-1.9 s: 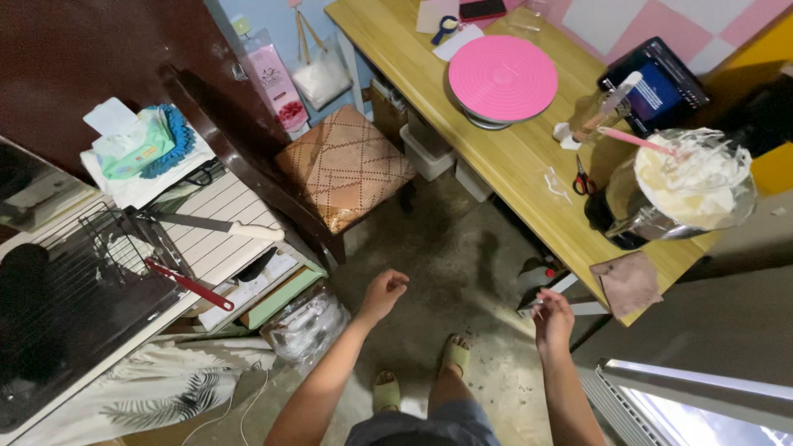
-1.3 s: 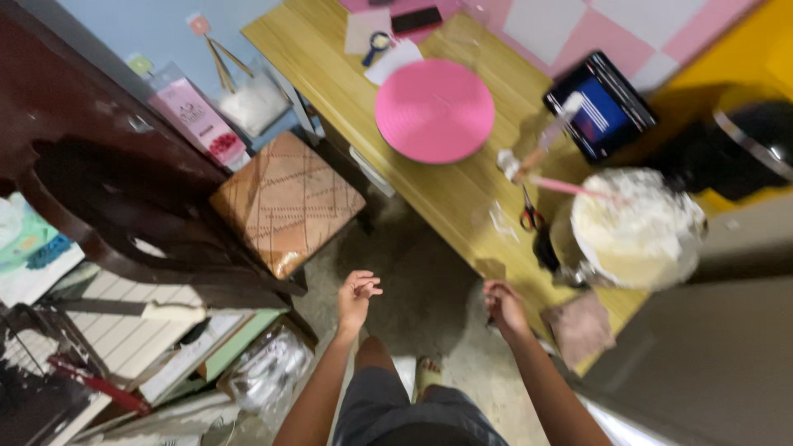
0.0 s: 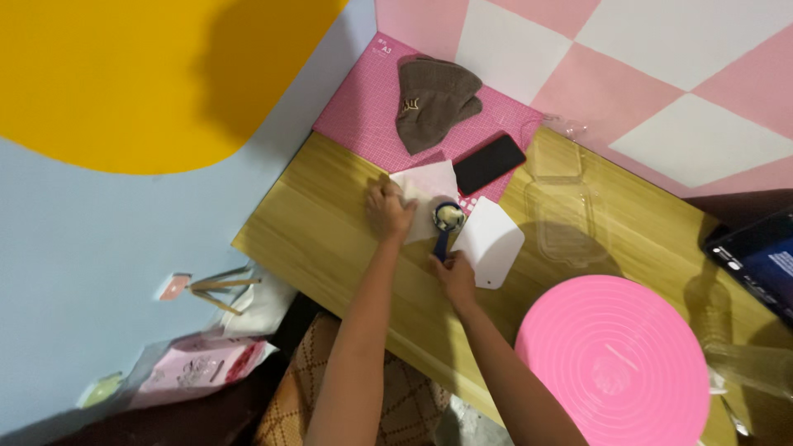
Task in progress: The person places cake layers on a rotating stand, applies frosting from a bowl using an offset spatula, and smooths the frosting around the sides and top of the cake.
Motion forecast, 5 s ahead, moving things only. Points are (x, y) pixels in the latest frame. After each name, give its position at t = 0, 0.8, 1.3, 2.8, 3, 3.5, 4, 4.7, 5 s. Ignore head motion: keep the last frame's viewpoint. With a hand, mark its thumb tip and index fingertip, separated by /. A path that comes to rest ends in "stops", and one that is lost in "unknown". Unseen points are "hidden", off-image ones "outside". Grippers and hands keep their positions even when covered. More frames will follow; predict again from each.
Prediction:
square parchment paper: (425, 192) (383, 237) (673, 400) (658, 408) (664, 430) stops
blue measuring scoop: (445, 227) (503, 267) outside (687, 377) (651, 375) (647, 377) (646, 369) (659, 377) (657, 374)
offset spatula with wooden handle: outside outside outside outside outside outside outside outside (697, 435)
left hand: (417, 203)/(393, 188) (380, 237)/(369, 236) (650, 377)/(651, 360) (651, 443)/(653, 409) (639, 418)/(636, 401) (630, 404)/(635, 396) (627, 400)/(630, 401) stops
right hand: (435, 257)/(449, 255) (488, 313)/(481, 314) outside (671, 416)/(657, 400) (629, 412)/(621, 406) outside outside outside outside

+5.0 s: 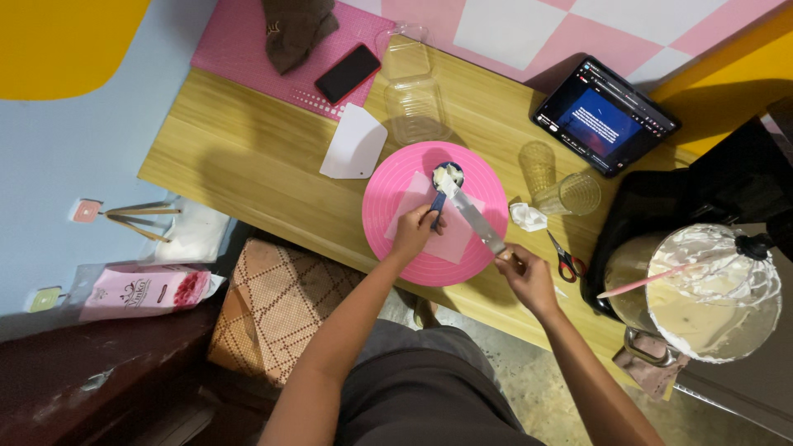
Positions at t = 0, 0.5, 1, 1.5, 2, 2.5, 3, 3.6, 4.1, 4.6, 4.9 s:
blue measuring scoop: (445, 186) (442, 186) (288, 170) (262, 171) stops
offset spatula with wooden handle: (478, 223) (504, 221) (461, 201) (457, 209) (470, 245) (479, 251) (505, 272) (569, 167) (577, 176) (582, 210) hidden
left hand: (436, 212)/(440, 218) (433, 214)/(439, 216) (292, 177)/(296, 181) (373, 210)/(357, 187) (437, 253)/(413, 182) (434, 256)/(418, 185) (431, 258)/(419, 185) (439, 250)/(405, 189) (443, 247)/(406, 193) (404, 262)/(355, 227) (266, 398)/(223, 400)
right hand: (497, 261)/(499, 247) (495, 257)/(498, 247) (460, 240)/(465, 231) (456, 240)/(458, 225) (485, 274)/(476, 250) (500, 274)/(474, 249) (520, 297)/(509, 274) (560, 192)/(577, 176) (563, 186)/(596, 175) (452, 190)/(458, 165) (381, 281)/(371, 264)

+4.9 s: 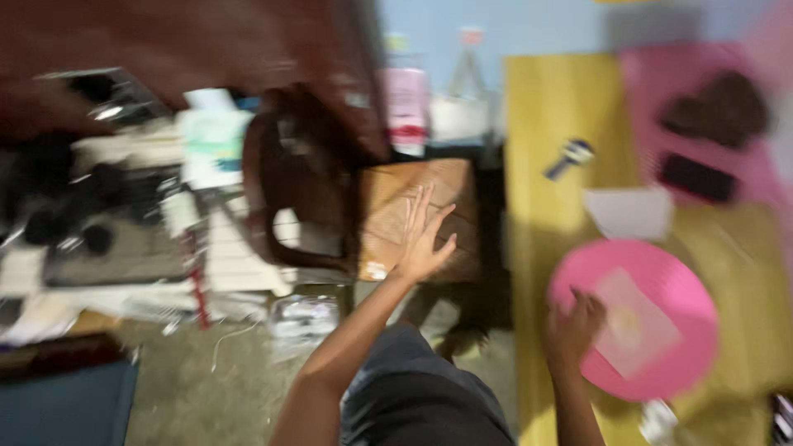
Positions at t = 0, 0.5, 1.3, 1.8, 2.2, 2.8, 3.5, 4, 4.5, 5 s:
round chocolate cake layer: hidden outside outside outside outside (45, 212) (24, 214) (48, 202) (393, 248) (499, 203)
round chocolate cake layer: hidden hidden hidden hidden (48, 141) (75, 156) (58, 185) (149, 288) outside (532, 350)
left hand: (454, 235)/(453, 204) (246, 259)/(250, 250) (156, 267)/(153, 254) (55, 274)/(45, 258) (72, 249)/(60, 242) (90, 223)/(90, 223) (62, 216)/(53, 217) (84, 196)/(90, 163) (397, 238)/(404, 218) (498, 201)/(496, 191)
right hand: (557, 302)/(572, 287) (489, 295)/(522, 284) (455, 267)/(478, 253) (162, 219)/(146, 199) (134, 216)/(129, 198) (98, 153)/(110, 137) (81, 177)/(94, 164) (169, 295)/(191, 278) outside (540, 365)/(562, 374)

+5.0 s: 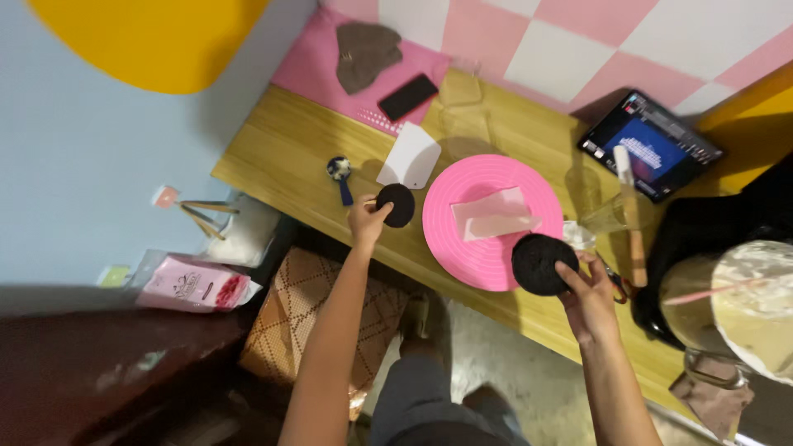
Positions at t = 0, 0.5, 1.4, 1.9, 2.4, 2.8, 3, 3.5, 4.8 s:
round chocolate cake layer: (544, 264) (538, 212) (552, 198) (519, 186) (507, 198) (504, 221) (503, 225) (503, 225) (502, 208)
left hand: (391, 206)/(379, 200) (392, 201)/(378, 202) (493, 220)/(490, 220) (498, 259)/(505, 235) (496, 266)/(499, 247) (487, 259)/(492, 245) (465, 218)/(461, 202) (485, 206)/(480, 193) (484, 237)/(469, 185)
right hand: (562, 268)/(574, 256) (555, 211)/(568, 201) (568, 195)/(587, 177) (531, 184)/(535, 153) (521, 211)/(516, 192) (516, 243)/(506, 225) (530, 240)/(532, 217) (550, 217)/(555, 208) (497, 228)/(495, 197)

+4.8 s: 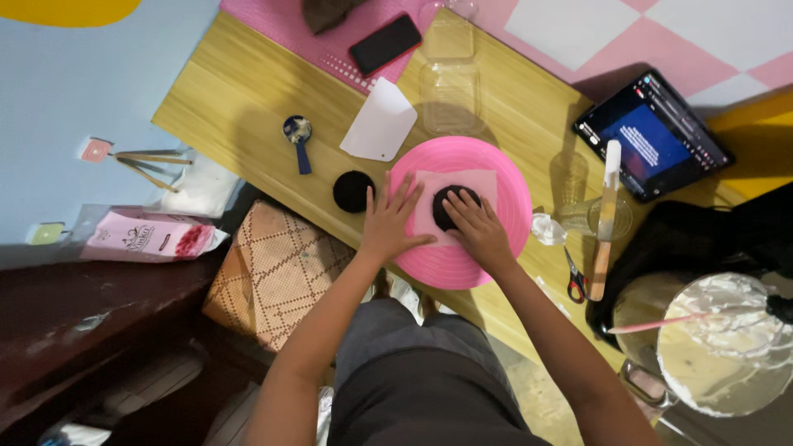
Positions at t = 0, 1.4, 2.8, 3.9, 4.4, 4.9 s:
offset spatula with wooden handle: (606, 219) (612, 211) (704, 422) (529, 286) (519, 279) (520, 274)
left hand: (434, 240)/(420, 183) (525, 251)/(537, 223) (507, 215)/(519, 203) (442, 228)/(467, 190) (448, 225)/(467, 194) (457, 213)/(462, 192)
right hand: (448, 232)/(445, 200) (580, 244)/(581, 247) outside (542, 318)/(532, 323) (532, 308)/(523, 313) (529, 301)/(523, 308)

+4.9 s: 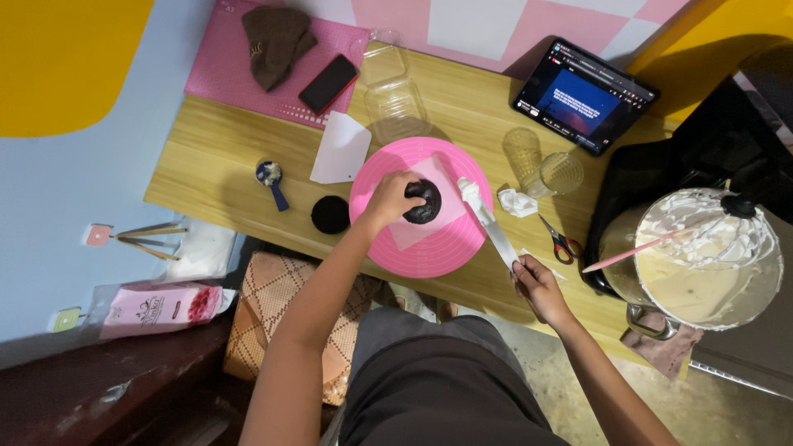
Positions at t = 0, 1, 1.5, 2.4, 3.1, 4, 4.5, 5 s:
offset spatula with wooden handle: (499, 242) (463, 227) (465, 221) (504, 234) (505, 232) (506, 234) (531, 234) (689, 381)
thin chocolate cake slice: (420, 199) (360, 191) (369, 197) (421, 203) stops
left hand: (424, 203)/(423, 183) (370, 200)/(361, 184) (375, 205)/(369, 189) (423, 208)/(414, 181) (423, 209)/(424, 196) (416, 218)/(418, 204) (456, 204)/(449, 168) (557, 317)/(566, 311)
right hand: (516, 265)/(513, 273) (488, 255)/(480, 234) (494, 249)/(479, 230) (521, 270)/(521, 246) (522, 268)/(523, 246) (527, 260)/(513, 249) (551, 274)/(536, 274) (658, 411)/(646, 396)

